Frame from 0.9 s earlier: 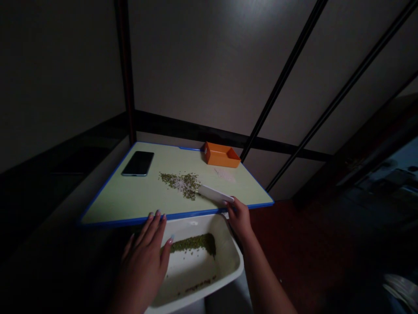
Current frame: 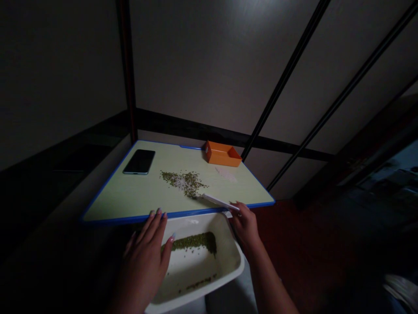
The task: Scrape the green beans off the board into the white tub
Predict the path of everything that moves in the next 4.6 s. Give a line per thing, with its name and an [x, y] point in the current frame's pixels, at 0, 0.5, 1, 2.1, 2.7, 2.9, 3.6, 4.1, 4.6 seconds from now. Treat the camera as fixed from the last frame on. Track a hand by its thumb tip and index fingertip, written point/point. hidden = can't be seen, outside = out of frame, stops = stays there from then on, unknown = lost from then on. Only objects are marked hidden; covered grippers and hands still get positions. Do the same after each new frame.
white scraper card: [219, 202] [219, 195] [223, 192] [216, 191] [214, 191] [219, 189] [225, 186] [220, 185] [224, 190]
right hand: [232, 210]/[225, 209] [231, 205]/[223, 202] [233, 202]/[226, 197] [228, 205]/[219, 196] [227, 205]/[219, 195] [233, 202]/[224, 193] [238, 199]/[231, 190] [233, 197]/[224, 187] [235, 200]/[227, 193]

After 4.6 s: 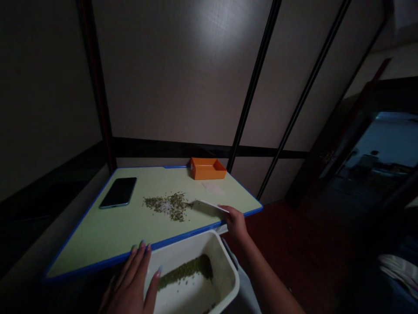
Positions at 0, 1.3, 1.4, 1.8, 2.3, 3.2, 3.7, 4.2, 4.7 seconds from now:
white scraper card: [213, 206] [208, 194] [206, 198] [211, 192] [208, 200] [212, 204] [211, 203] [211, 197] [212, 199]
right hand: [226, 214]/[217, 208] [219, 203]/[212, 198] [217, 205]/[210, 201] [219, 202]/[212, 199] [217, 204]/[215, 208] [221, 208]/[218, 210] [219, 205]/[218, 207] [220, 199]/[221, 185] [220, 201]/[220, 187]

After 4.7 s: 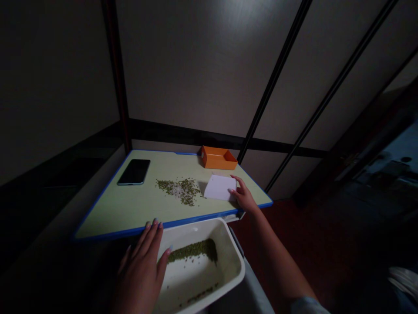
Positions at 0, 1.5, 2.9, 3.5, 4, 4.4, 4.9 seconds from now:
white scraper card: [221, 188] [208, 198] [208, 198] [211, 195] [215, 215] [215, 206] [207, 208]
right hand: [229, 190]/[230, 177] [218, 198]/[218, 184] [218, 198]/[218, 184] [222, 197]/[223, 183] [227, 220]/[227, 222] [231, 218]/[220, 209] [224, 216]/[213, 211]

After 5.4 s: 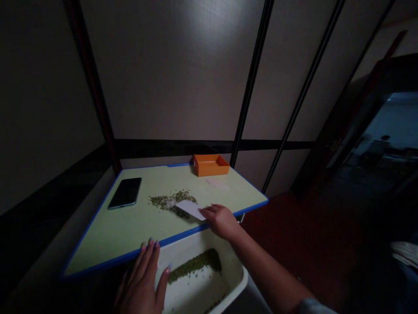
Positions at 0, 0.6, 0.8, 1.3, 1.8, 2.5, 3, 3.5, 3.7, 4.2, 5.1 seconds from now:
white scraper card: [191, 209] [214, 185] [209, 184] [201, 187] [206, 200] [223, 184] [222, 190] [223, 191] [223, 192] [222, 195] [218, 195]
right hand: [207, 218]/[198, 212] [221, 193]/[217, 193] [218, 191]/[215, 193] [212, 190]/[207, 191] [218, 201]/[209, 200] [230, 187]/[230, 181] [230, 192]/[232, 178] [232, 194]/[232, 182] [231, 195]/[232, 182] [231, 196]/[232, 183] [228, 198]/[228, 186]

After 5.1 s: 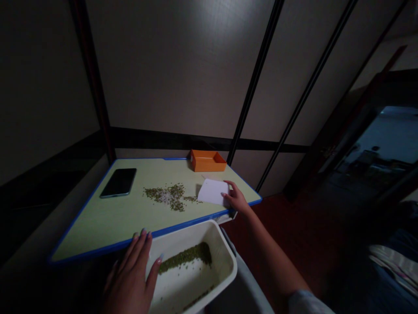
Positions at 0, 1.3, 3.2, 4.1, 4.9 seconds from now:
white scraper card: [213, 192] [213, 194] [203, 194] [215, 198] [209, 202]
left hand: [155, 259]/[151, 236] [154, 259]/[151, 236] [155, 258]/[151, 236] [139, 267]/[153, 236] [135, 269]/[152, 233]
right hand: [222, 194]/[223, 183] [222, 196]/[223, 184] [214, 197]/[215, 183] [225, 201]/[229, 189] [219, 203]/[222, 190]

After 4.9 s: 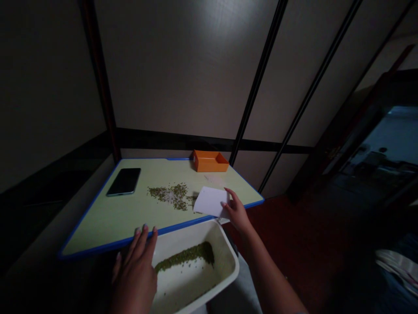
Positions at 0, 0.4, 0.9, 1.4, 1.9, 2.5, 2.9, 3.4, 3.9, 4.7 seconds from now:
white scraper card: [211, 201] [211, 203] [210, 205] [213, 203] [221, 195] [222, 194] [222, 195] [220, 196] [219, 195] [207, 195]
left hand: [140, 265]/[156, 231] [141, 263]/[156, 233] [147, 255]/[155, 232] [148, 252]/[154, 233] [149, 250]/[155, 235] [150, 250]/[155, 233] [150, 250]/[154, 234] [148, 251]/[154, 234] [151, 250]/[154, 233] [151, 250]/[154, 234]
right hand: [221, 203]/[224, 190] [221, 204]/[223, 190] [221, 206]/[223, 191] [224, 205]/[226, 190] [230, 197]/[235, 188] [230, 197]/[235, 188] [231, 197]/[235, 188] [229, 198]/[232, 188] [228, 199]/[230, 188] [218, 198]/[219, 187]

